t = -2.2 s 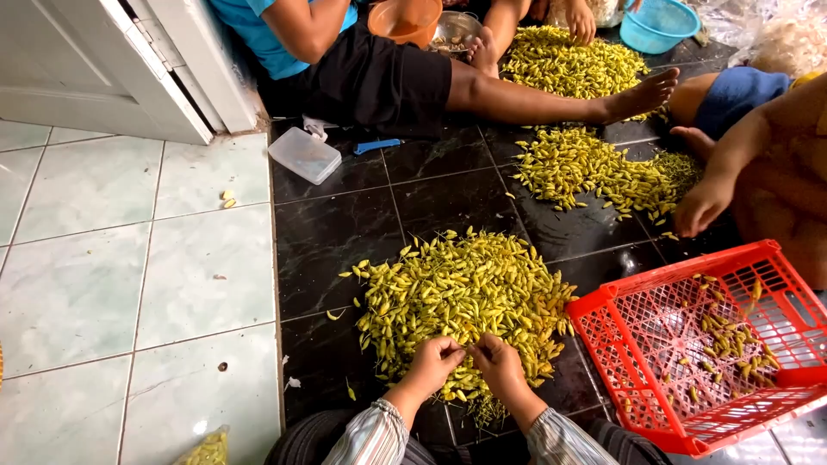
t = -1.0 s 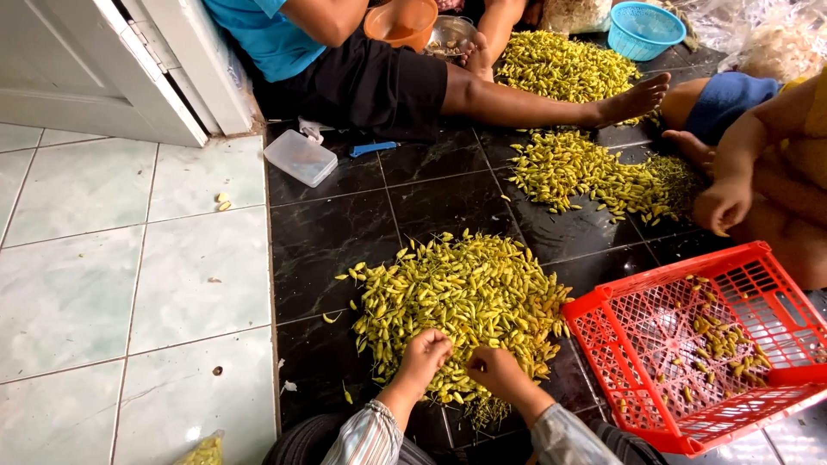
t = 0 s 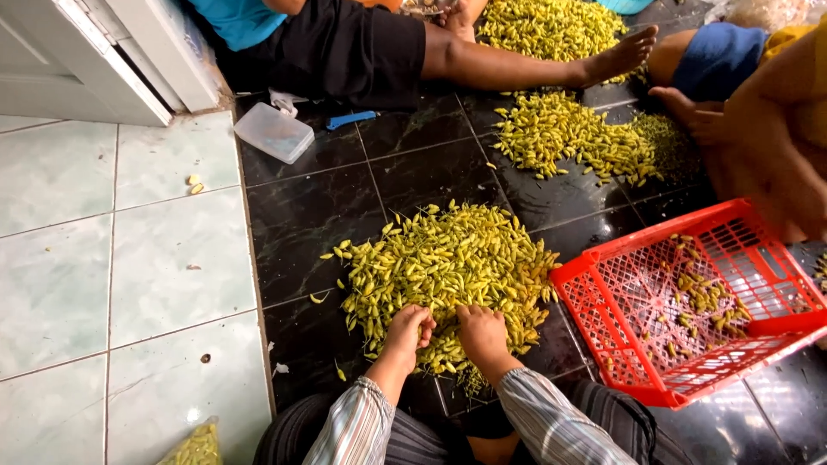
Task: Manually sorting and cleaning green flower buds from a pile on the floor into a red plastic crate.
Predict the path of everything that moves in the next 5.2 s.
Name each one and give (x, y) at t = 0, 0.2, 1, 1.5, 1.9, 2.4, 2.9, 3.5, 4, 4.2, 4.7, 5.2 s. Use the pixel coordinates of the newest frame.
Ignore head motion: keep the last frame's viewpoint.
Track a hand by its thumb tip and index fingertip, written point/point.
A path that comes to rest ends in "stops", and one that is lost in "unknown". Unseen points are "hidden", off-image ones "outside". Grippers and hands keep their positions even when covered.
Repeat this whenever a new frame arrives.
handful of yellow-green buds: hidden hidden (433, 331) (429, 333) (423, 332) (424, 337) (428, 335) (418, 338) (420, 341) (419, 343) (419, 348) (422, 340)
left hand: (427, 308)/(427, 319) (425, 309)/(426, 319) (437, 318)/(438, 321) (436, 322)/(438, 317) (436, 325)/(437, 321) (424, 320)/(426, 322) (447, 337)/(444, 336) (421, 319)/(424, 326) (423, 324)/(426, 330) (422, 324)/(428, 331) (424, 330)/(429, 336) (431, 321)/(433, 323)
right hand: (466, 324)/(463, 315) (453, 324)/(459, 317) (457, 322)/(460, 312) (450, 322)/(451, 322) (454, 321)/(457, 322) (444, 336)/(452, 336) (443, 320)/(448, 324) (463, 317)/(469, 308) (459, 309)/(464, 296) (460, 314)/(464, 306) (474, 308)/(474, 305) (468, 294)/(470, 288)

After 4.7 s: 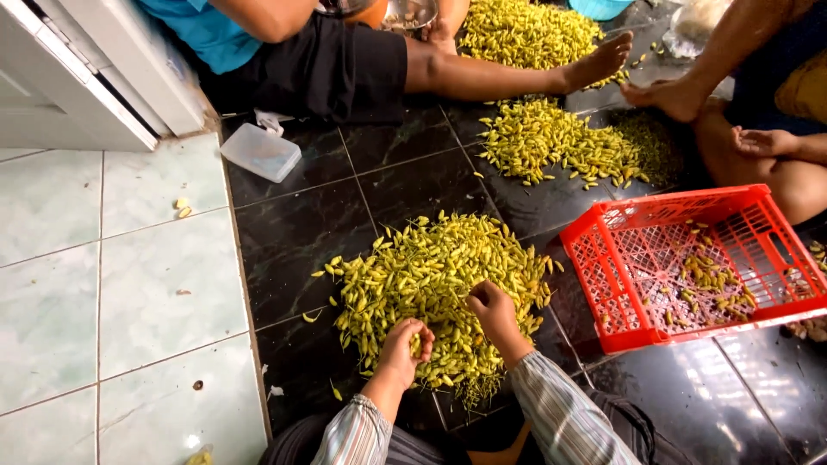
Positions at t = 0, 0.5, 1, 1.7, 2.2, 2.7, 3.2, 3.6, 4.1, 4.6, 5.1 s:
handful of yellow-green buds: (416, 345) (419, 336) (419, 337) (422, 331) (413, 330) (413, 336) (415, 338) (417, 339) (420, 326) (408, 318) (400, 312)
left hand: (420, 326)/(426, 333) (427, 317)/(429, 319) (428, 316)/(428, 314) (431, 318)/(432, 322) (418, 312)/(419, 316) (418, 317)/(416, 318) (418, 319)/(417, 319) (424, 318)/(422, 319) (429, 312)/(426, 313) (412, 300)/(411, 302) (402, 294)/(399, 296)
right hand: (469, 302)/(469, 299) (462, 289)/(464, 283) (445, 305)/(441, 291) (439, 313)/(444, 321) (451, 320)/(458, 320) (441, 316)/(442, 306) (446, 319)/(451, 304) (438, 307)/(441, 305) (437, 321)/(440, 314) (454, 332)/(459, 315) (438, 447)/(449, 424)

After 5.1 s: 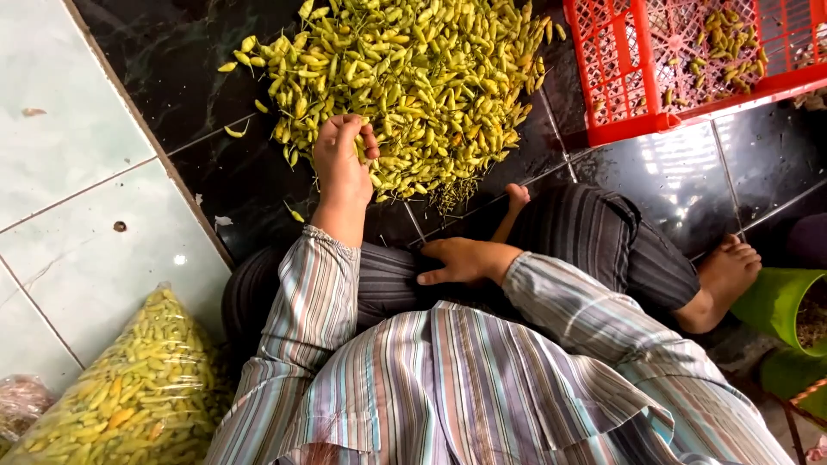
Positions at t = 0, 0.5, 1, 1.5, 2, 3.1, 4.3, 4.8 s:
handful of yellow-green buds: (360, 143) (352, 145) (351, 145) (347, 143) (360, 152) (414, 144) (367, 125) (375, 144)
left hand: (359, 117)/(356, 121) (348, 126)/(344, 124) (342, 122)/(343, 123) (337, 116)/(335, 117) (350, 123)/(354, 126) (427, 132)/(422, 132) (368, 103)/(361, 92) (372, 113)/(376, 117)
right hand: (416, 282)/(427, 253) (440, 199)/(435, 185) (429, 191)/(432, 186) (422, 220)/(429, 216) (428, 137)/(424, 126) (447, 142)/(449, 134) (456, 90)/(470, 88) (437, 85)/(440, 71)

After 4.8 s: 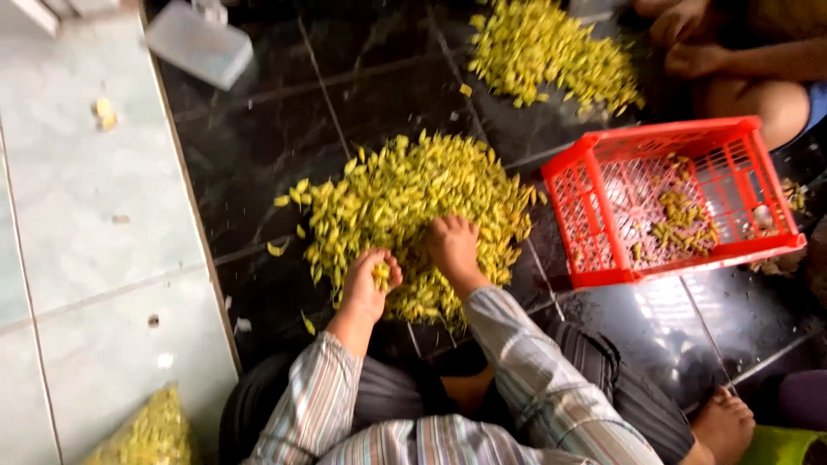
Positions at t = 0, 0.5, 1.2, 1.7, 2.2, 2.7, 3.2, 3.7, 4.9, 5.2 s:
handful of yellow-green buds: (381, 274) (385, 276) (403, 284) (407, 293) (401, 287) (386, 289) (388, 288) (388, 282) (400, 293) (401, 296)
left hand: (381, 250)/(384, 254) (384, 253)/(389, 257) (411, 264)/(414, 272) (419, 279)/(419, 278) (417, 288)/(416, 284) (390, 265)/(396, 271) (391, 262)/(396, 272) (393, 262)/(397, 267) (409, 272)/(410, 277) (412, 277)/(411, 280)
right hand: (431, 236)/(434, 227) (437, 237)/(440, 234) (448, 279)/(447, 273) (424, 272)/(429, 276) (423, 278)/(428, 280) (463, 265)/(466, 265) (435, 236)/(437, 229) (443, 236)/(438, 231) (424, 266)/(433, 273) (431, 260)/(436, 269)

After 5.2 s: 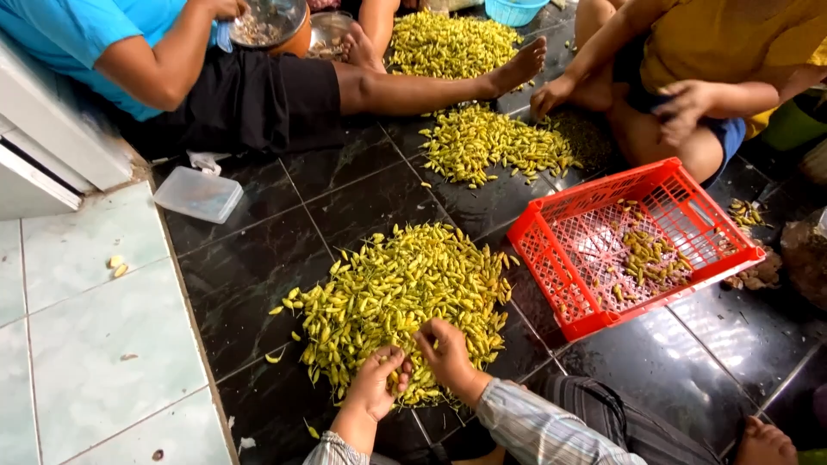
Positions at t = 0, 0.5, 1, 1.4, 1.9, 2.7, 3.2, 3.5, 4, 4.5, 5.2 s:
left hand: (402, 354)/(402, 357) (383, 358)/(392, 359) (393, 349)/(397, 352) (391, 348)/(398, 357) (412, 356)/(411, 354) (391, 356)/(395, 349) (389, 346)/(392, 344) (386, 343)/(387, 344) (398, 349)/(398, 346) (405, 353)/(400, 348) (397, 355)/(393, 348)
right hand: (416, 333)/(422, 342) (451, 313)/(450, 307) (448, 327)/(453, 317) (442, 325)/(443, 320) (414, 342)/(421, 350) (442, 324)/(442, 297) (447, 318)/(444, 319) (436, 311)/(436, 307) (410, 349)/(407, 342) (406, 352)/(410, 351) (430, 334)/(430, 321)

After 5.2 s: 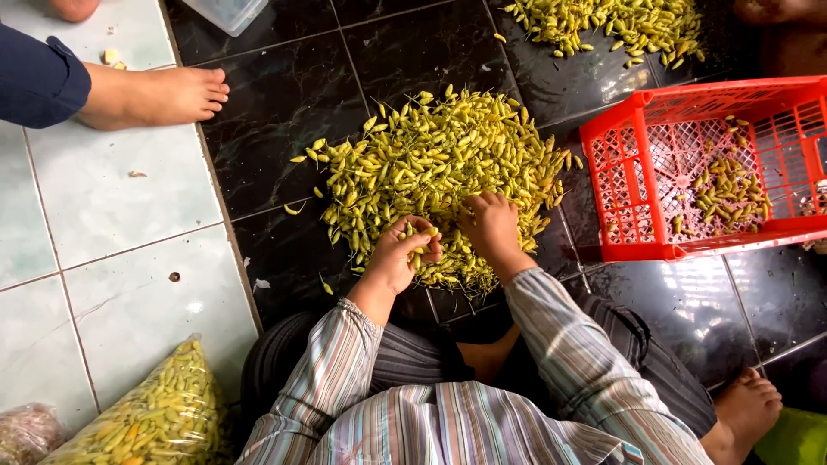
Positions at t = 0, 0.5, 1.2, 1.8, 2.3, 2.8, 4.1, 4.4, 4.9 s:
left hand: (431, 235)/(427, 226) (431, 228)/(431, 228) (431, 229)/(428, 228) (422, 224)/(422, 225) (420, 225)/(418, 225) (427, 237)/(420, 228) (448, 247)/(443, 241) (452, 249)/(444, 243) (436, 241)/(435, 239)
right hand: (463, 219)/(466, 205) (453, 211)/(454, 204) (442, 235)/(441, 230) (451, 239)/(455, 230) (449, 205)/(449, 195) (456, 209)/(461, 199) (443, 235)/(449, 243) (447, 234)/(447, 235) (475, 243)/(479, 237)

